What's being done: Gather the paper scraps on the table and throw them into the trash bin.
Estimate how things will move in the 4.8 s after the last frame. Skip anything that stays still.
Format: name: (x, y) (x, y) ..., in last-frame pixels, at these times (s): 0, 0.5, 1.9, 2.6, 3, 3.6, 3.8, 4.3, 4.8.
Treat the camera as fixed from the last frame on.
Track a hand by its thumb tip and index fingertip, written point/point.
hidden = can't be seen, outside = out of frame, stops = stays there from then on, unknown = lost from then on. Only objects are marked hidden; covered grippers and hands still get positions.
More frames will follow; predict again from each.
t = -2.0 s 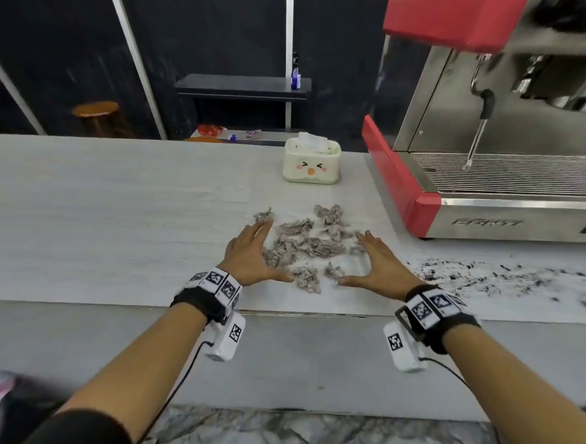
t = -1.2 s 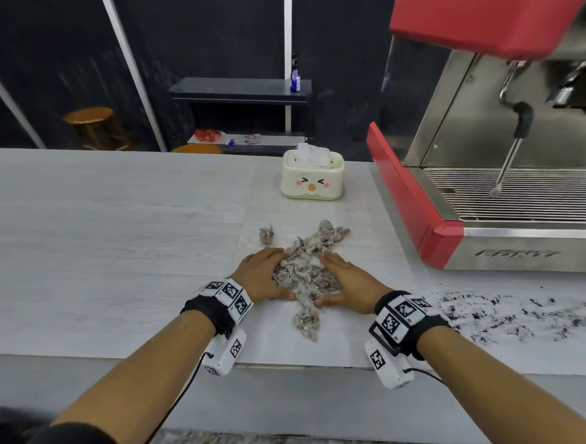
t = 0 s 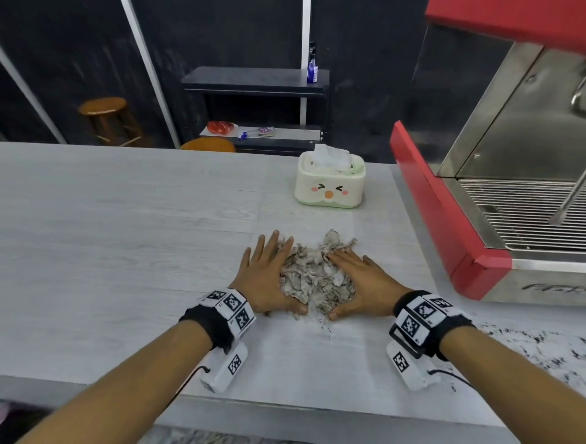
crumpled grey paper scraps: (317, 276) (320, 283) (306, 285) (313, 276) (315, 263) (324, 252) (345, 264) (467, 311) outside
left hand: (309, 311)/(292, 236) (317, 312)/(313, 248) (304, 312)/(306, 254) (308, 286)/(317, 255) (309, 263)/(319, 255) (317, 237)/(320, 245) (338, 248)/(338, 260) (461, 293)/(458, 303) outside
right hand: (326, 318)/(329, 250) (320, 319)/(320, 255) (305, 309)/(306, 258) (310, 289)/(310, 266) (310, 267)/(315, 261) (324, 241)/(326, 241) (344, 252)/(344, 253) (461, 294)/(456, 289) outside

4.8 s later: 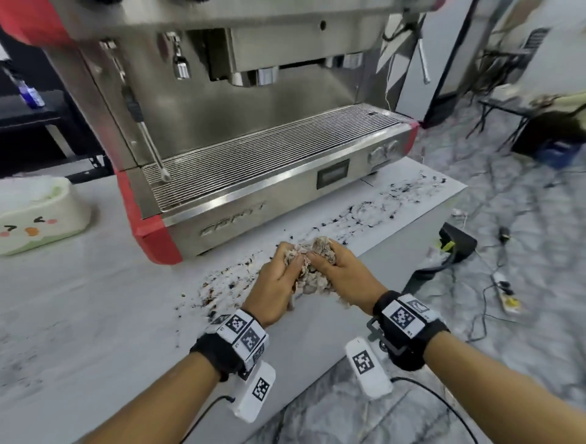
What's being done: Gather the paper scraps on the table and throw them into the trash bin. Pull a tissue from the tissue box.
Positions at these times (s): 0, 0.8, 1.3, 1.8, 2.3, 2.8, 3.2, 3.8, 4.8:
crumpled grey paper scraps: (310, 265) (471, 240) (520, 211) (503, 201) (467, 195) (430, 219) (407, 249) (416, 259) (416, 259)
left hand: (304, 254)/(304, 254) (485, 220)/(476, 227) (539, 186)/(531, 195) (517, 177)/(514, 188) (479, 175)/(480, 184) (434, 197)/(435, 202) (412, 231)/(406, 233) (413, 234)/(407, 235) (439, 263)/(442, 264)
right hand: (306, 250)/(303, 247) (486, 223)/(477, 222) (538, 188)/(529, 192) (517, 180)/(510, 185) (481, 173)/(475, 184) (435, 198)/(433, 203) (419, 234)/(416, 235) (423, 237)/(416, 238) (453, 249)/(446, 253)

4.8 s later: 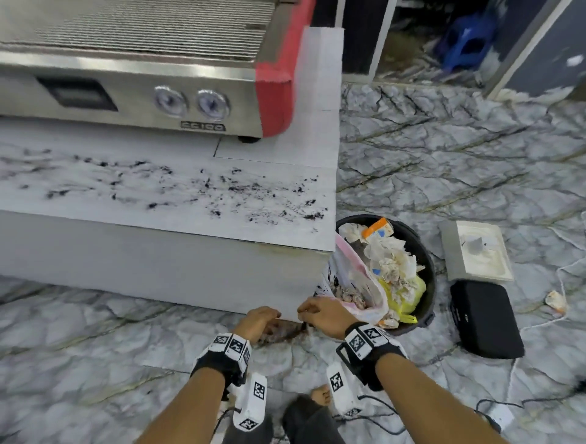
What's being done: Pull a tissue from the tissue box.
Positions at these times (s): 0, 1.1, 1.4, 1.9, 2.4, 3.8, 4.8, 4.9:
left hand: (276, 314)/(282, 319) outside outside outside outside outside outside outside
right hand: (298, 315)/(297, 313) outside outside outside outside outside outside outside

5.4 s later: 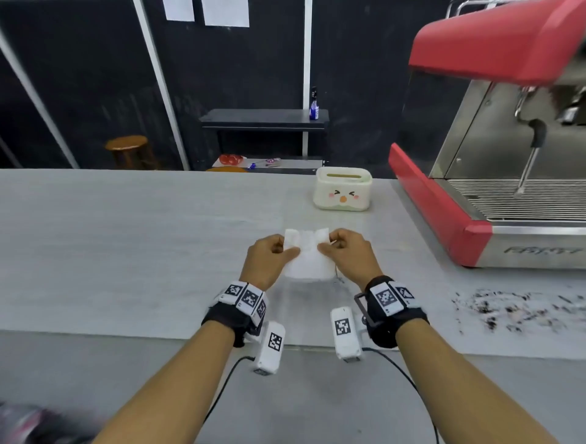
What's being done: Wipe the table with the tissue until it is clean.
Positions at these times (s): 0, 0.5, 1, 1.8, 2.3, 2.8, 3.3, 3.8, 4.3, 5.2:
white tissue: (308, 254) (291, 304) (274, 308) (303, 309) (365, 307) (306, 293) (357, 293) (331, 267) (310, 272) (354, 265)
left hand: (298, 249)/(294, 252) (280, 298)/(271, 294) (259, 294)/(259, 274) (259, 299)/(260, 277) (262, 300)/(259, 277) (276, 288)/(272, 266) (277, 290)/(274, 267) (279, 276)/(272, 254) (283, 274)/(279, 249) (283, 269)/(278, 244)
right hand: (319, 245)/(323, 246) (302, 296)/(311, 297) (285, 291)/(290, 269) (282, 313)/(290, 284) (347, 310)/(355, 283) (285, 298)/(290, 271) (336, 294)/(345, 271) (313, 269)/(322, 246) (287, 279)/(295, 257) (337, 268)/(347, 247)

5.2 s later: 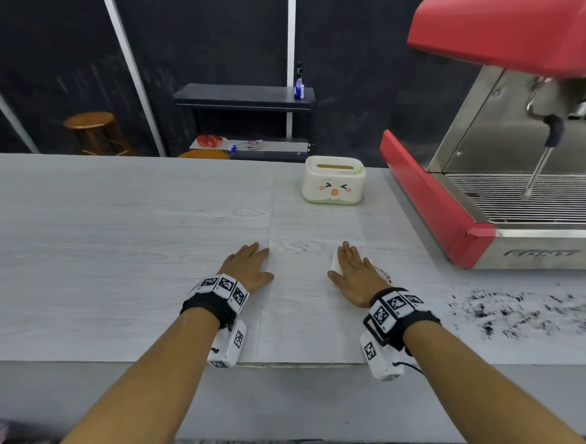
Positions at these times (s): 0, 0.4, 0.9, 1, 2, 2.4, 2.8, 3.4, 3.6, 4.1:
white tissue: (349, 267) (292, 251) (297, 249) (305, 249) (415, 284) (375, 304) (392, 305) (375, 294) (355, 297) (421, 291)
left hand: (272, 274)/(266, 245) (270, 259)/(260, 236) (267, 256)/(264, 231) (269, 257)/(265, 232) (321, 282)/(309, 253) (333, 295)/(320, 266) stops
right hand: (331, 272)/(341, 248) (269, 257)/(276, 234) (278, 257)/(283, 234) (284, 256)/(291, 234) (396, 286)/(404, 263) (354, 310)/(354, 279) (370, 307)/(373, 277) (354, 296)/(358, 266) (334, 301)/(338, 273) (401, 290)/(408, 266)

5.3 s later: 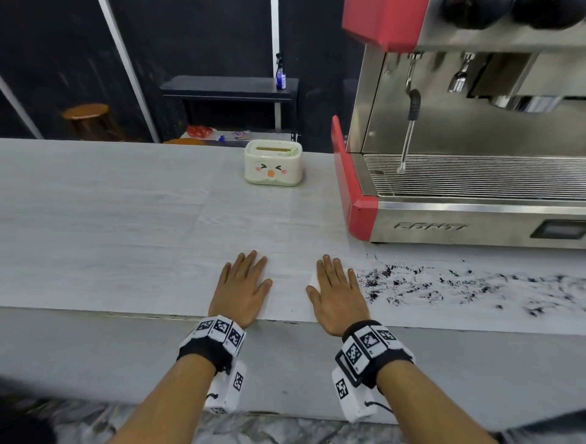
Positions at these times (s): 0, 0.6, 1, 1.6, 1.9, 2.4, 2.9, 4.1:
white tissue: (334, 288) (310, 295) (328, 299) (399, 297) (363, 287) (389, 294) (380, 283) (399, 275)
left hand: (268, 279)/(263, 255) (268, 278)/(262, 254) (267, 279)/(263, 255) (268, 280)/(264, 258) (306, 273)/(300, 250) (321, 279)/(314, 258) stops
right hand: (311, 284)/(321, 260) (288, 291)/(298, 266) (304, 301)/(309, 269) (375, 294)/(382, 268) (343, 284)/(350, 259) (361, 292)/(366, 264) (357, 282)/(362, 256) (374, 272)/(383, 250)

